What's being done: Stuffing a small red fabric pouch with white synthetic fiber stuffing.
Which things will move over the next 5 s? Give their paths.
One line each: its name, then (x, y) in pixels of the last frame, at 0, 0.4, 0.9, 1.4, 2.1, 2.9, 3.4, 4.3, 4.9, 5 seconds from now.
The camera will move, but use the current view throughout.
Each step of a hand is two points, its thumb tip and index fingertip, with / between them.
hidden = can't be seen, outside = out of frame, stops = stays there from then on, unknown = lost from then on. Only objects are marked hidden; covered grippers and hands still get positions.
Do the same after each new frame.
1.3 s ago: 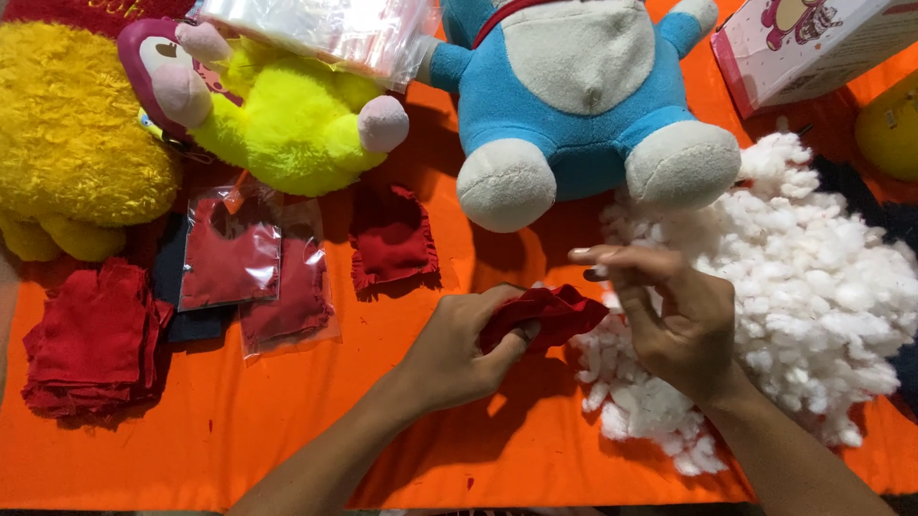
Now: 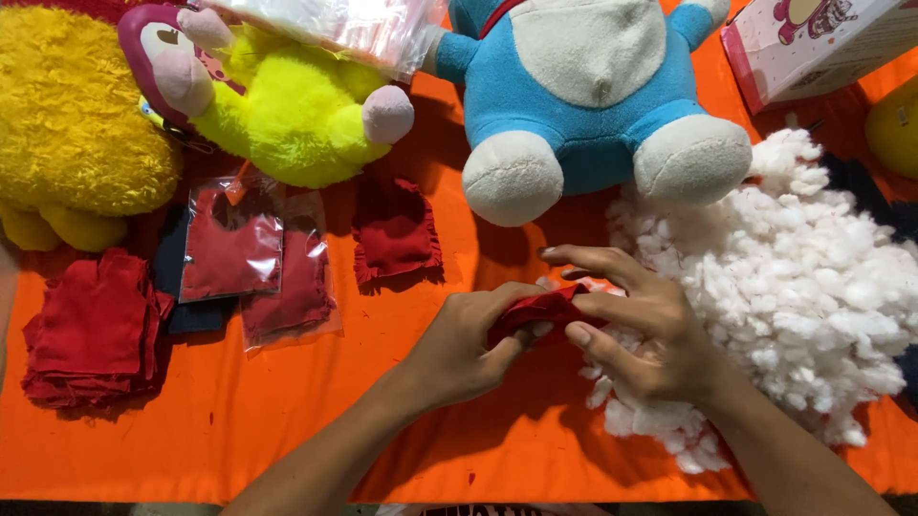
left hand: (532, 325)/(556, 301) (538, 322)/(553, 293) (527, 322)/(545, 291) (530, 324)/(544, 293) (530, 324)/(547, 290) (528, 317)/(551, 292) (524, 319)/(546, 294) (530, 328)/(547, 314) (549, 331)/(561, 321) (555, 326)/(565, 317)
right hand: (573, 324)/(562, 317) (563, 330)/(582, 320) (562, 333)/(568, 320) (561, 315)/(574, 305) (555, 311)/(584, 310) (562, 313)/(563, 318) (555, 315)/(568, 321) (554, 326)/(562, 331) (554, 325)/(563, 341) (552, 321)/(558, 341)

